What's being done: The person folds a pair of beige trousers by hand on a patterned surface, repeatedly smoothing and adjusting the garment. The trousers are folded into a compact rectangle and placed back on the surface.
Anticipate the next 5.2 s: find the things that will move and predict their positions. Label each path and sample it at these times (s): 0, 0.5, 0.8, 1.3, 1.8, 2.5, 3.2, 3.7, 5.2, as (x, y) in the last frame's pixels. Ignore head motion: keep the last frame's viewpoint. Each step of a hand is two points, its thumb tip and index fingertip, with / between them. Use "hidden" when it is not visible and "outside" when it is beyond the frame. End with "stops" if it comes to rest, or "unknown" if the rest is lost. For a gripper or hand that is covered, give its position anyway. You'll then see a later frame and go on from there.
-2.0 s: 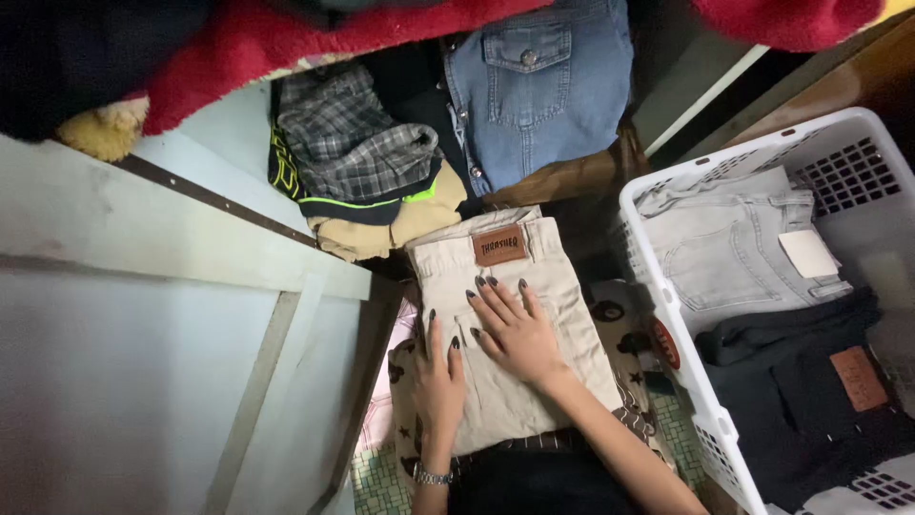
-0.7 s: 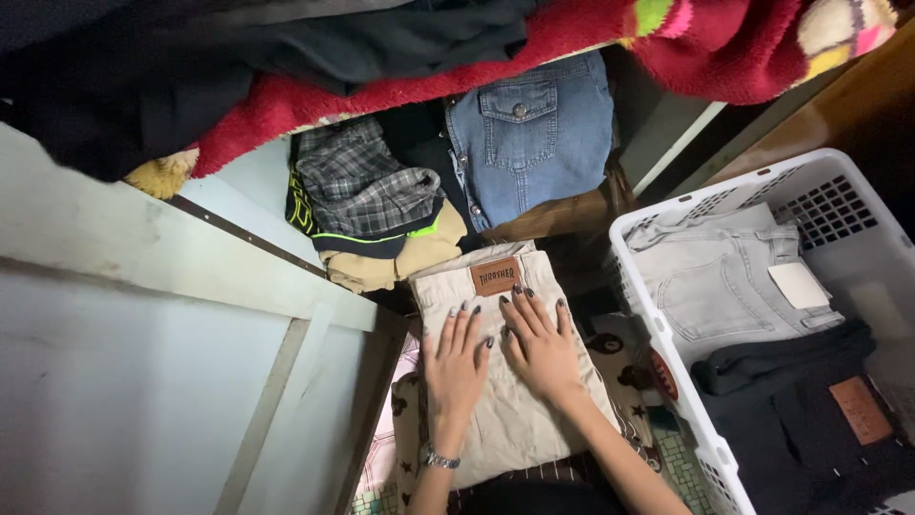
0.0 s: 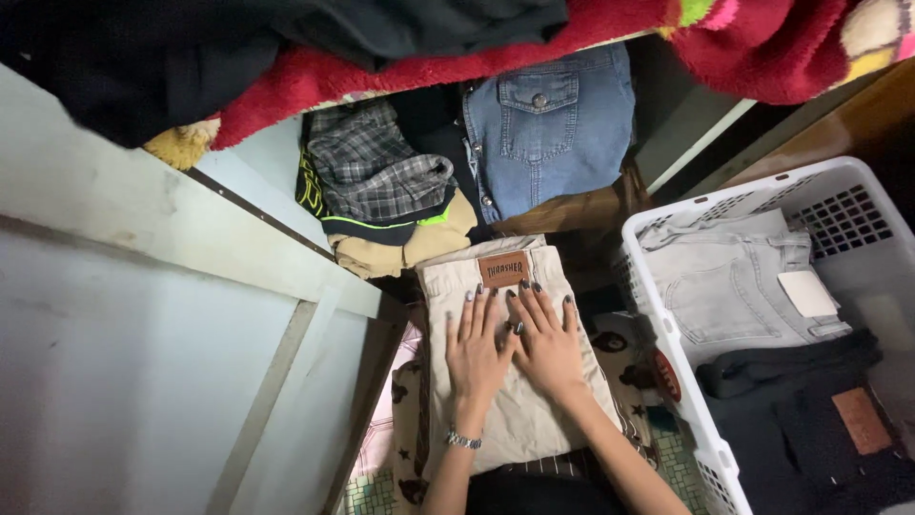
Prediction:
left hand: (515, 332)/(497, 296) (473, 328)/(467, 300) (469, 327)/(463, 297) (462, 336)/(459, 302) (497, 359)/(481, 326) (464, 386)/(433, 353) (468, 424)/(455, 386) (510, 416)/(498, 385) (479, 423)/(466, 387)
right hand: (514, 334)/(511, 297) (500, 339)/(503, 296) (507, 342)/(502, 308) (582, 324)/(605, 287) (510, 356)/(521, 317) (576, 361)/(583, 326) (558, 424)/(557, 376) (511, 429)/(500, 385) (488, 375)/(493, 334)

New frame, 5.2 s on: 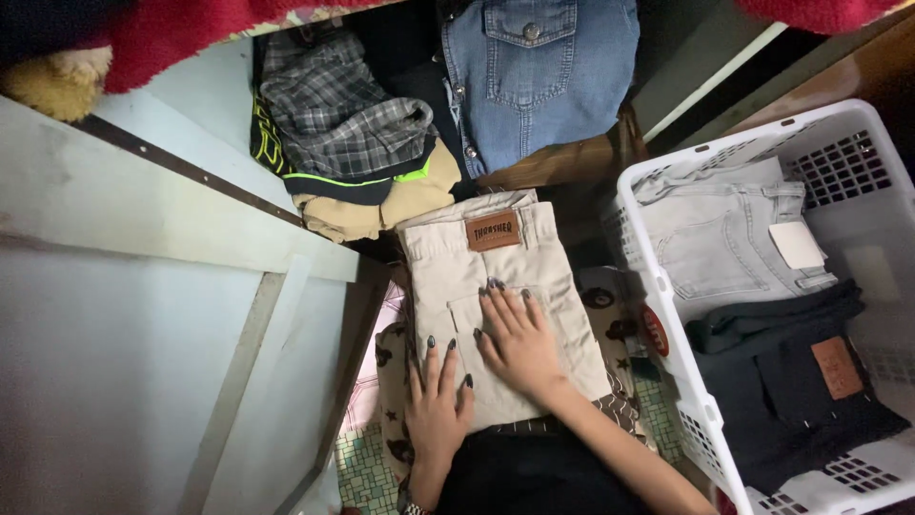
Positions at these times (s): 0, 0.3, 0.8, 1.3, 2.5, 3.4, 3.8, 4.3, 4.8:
left hand: (467, 386)/(453, 351) (467, 386)/(453, 350) (477, 380)/(455, 345) (510, 312)/(511, 277) (493, 310)/(480, 278) (433, 347)/(396, 321) (495, 358)/(477, 320) (456, 369)/(435, 334) (500, 385)/(492, 354)
right hand: (476, 340)/(481, 298) (520, 332)/(525, 290) (582, 303)/(600, 265) (513, 331)/(515, 286) (486, 305)/(475, 271) (563, 318)/(579, 273) (509, 348)/(513, 305) (557, 340)/(569, 292) (504, 389)/(490, 347)

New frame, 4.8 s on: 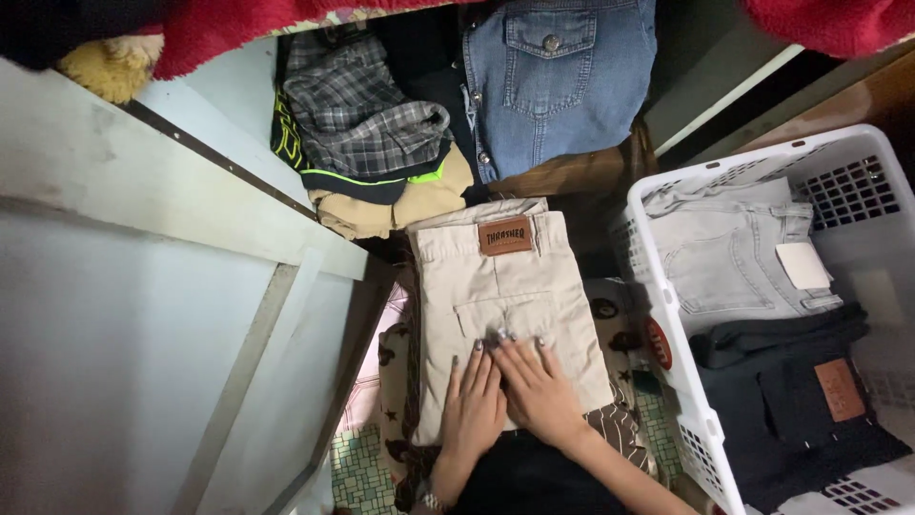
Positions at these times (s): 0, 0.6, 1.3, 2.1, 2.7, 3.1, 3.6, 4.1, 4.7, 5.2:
folded beige trousers: (506, 320) (506, 320) (510, 336) (528, 234) (501, 323) (493, 317) stops
left hand: (504, 389)/(497, 358) (493, 393)/(476, 350) (437, 294)/(414, 278) (417, 272)/(395, 239) (405, 399)/(441, 387) (521, 363)/(504, 323) (517, 359)/(506, 320) (514, 358)/(500, 327) (512, 349)/(507, 315) (530, 250)/(522, 213)
right hand: (507, 394)/(495, 351) (536, 381)/(532, 338) (550, 281)/(566, 259) (633, 258)/(663, 206) (618, 386)/(587, 394) (516, 344)/(510, 295) (558, 325)/(564, 283) (515, 298)/(533, 256) (556, 301)/(582, 265) (531, 313)/(529, 281)

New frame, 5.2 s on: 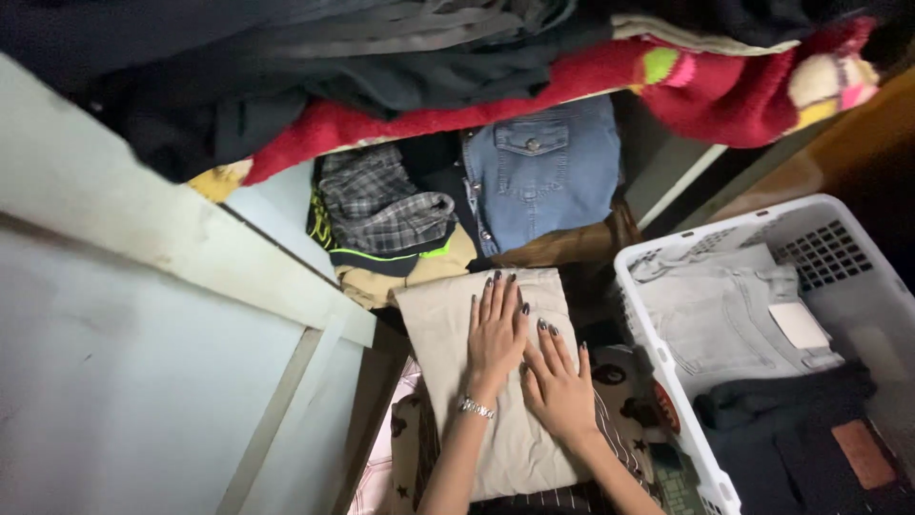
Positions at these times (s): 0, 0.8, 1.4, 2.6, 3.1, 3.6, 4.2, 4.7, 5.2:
left hand: (524, 315)/(514, 282) (500, 310)/(491, 278) (451, 323)/(443, 295) (431, 355)/(411, 328) (519, 388)/(501, 354) (456, 414)/(427, 378) (500, 433)/(487, 402) (445, 443)/(430, 407) (505, 416)/(488, 379)
right hand: (528, 373)/(525, 343) (526, 377)/(521, 342) (525, 377)/(518, 343) (525, 377)/(517, 343) (528, 380)/(520, 344) (559, 389)/(552, 353) (507, 450)/(490, 415) (571, 443)/(551, 427) (505, 422)/(497, 381)

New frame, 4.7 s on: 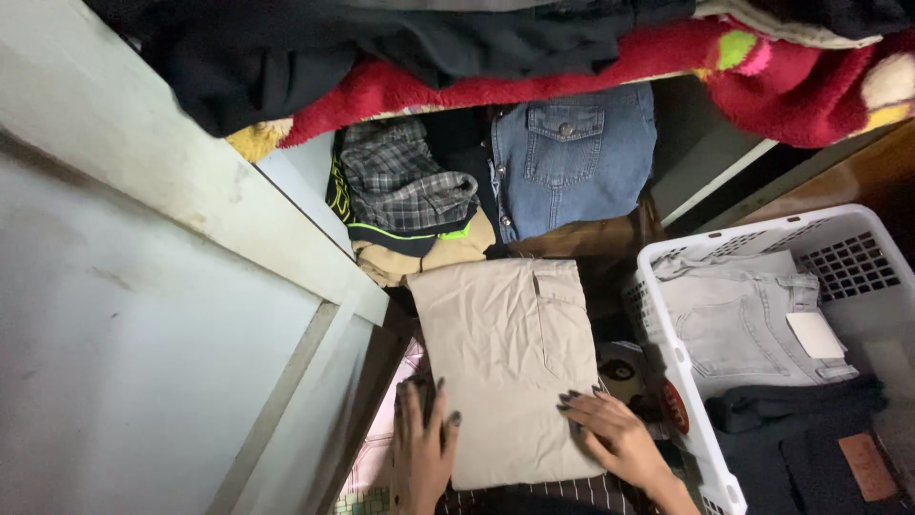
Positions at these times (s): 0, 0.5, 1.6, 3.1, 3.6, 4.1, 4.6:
left hand: (454, 421)/(442, 385) (517, 399)/(502, 361) (507, 344)/(503, 311) (497, 345)/(484, 312) (488, 350)/(473, 317) (489, 349)/(475, 317) (516, 336)/(496, 304)
right hand: (582, 431)/(564, 413) (517, 405)/(512, 364) (516, 348)/(513, 317) (537, 342)/(536, 309) (570, 344)/(568, 322) (550, 345)/(550, 310) (557, 377)/(572, 337)

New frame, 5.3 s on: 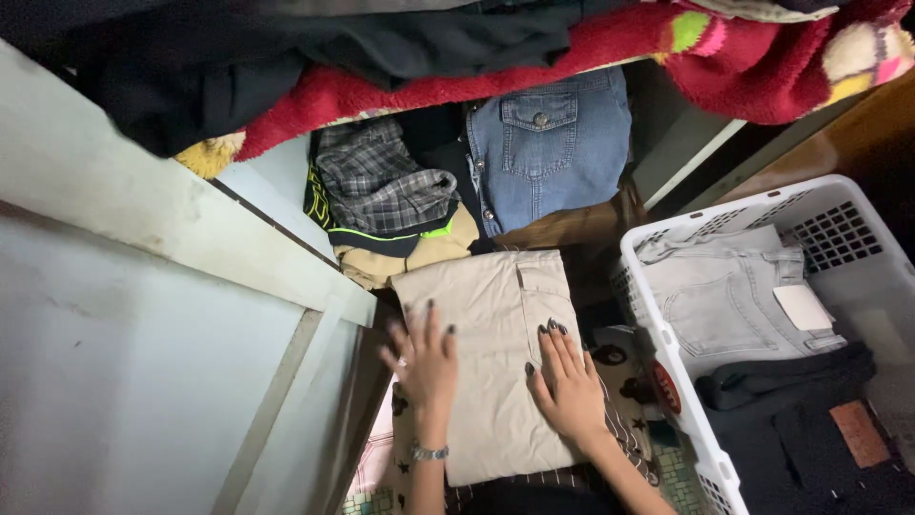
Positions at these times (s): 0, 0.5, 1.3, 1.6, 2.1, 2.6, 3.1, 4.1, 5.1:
left hand: (450, 335)/(432, 306) (527, 292)/(515, 259) (454, 305)/(420, 279) (513, 288)/(506, 256) (458, 311)/(447, 281) (482, 312)/(462, 277) (498, 321)/(488, 291) (508, 315)/(493, 284) (524, 312)/(508, 279)

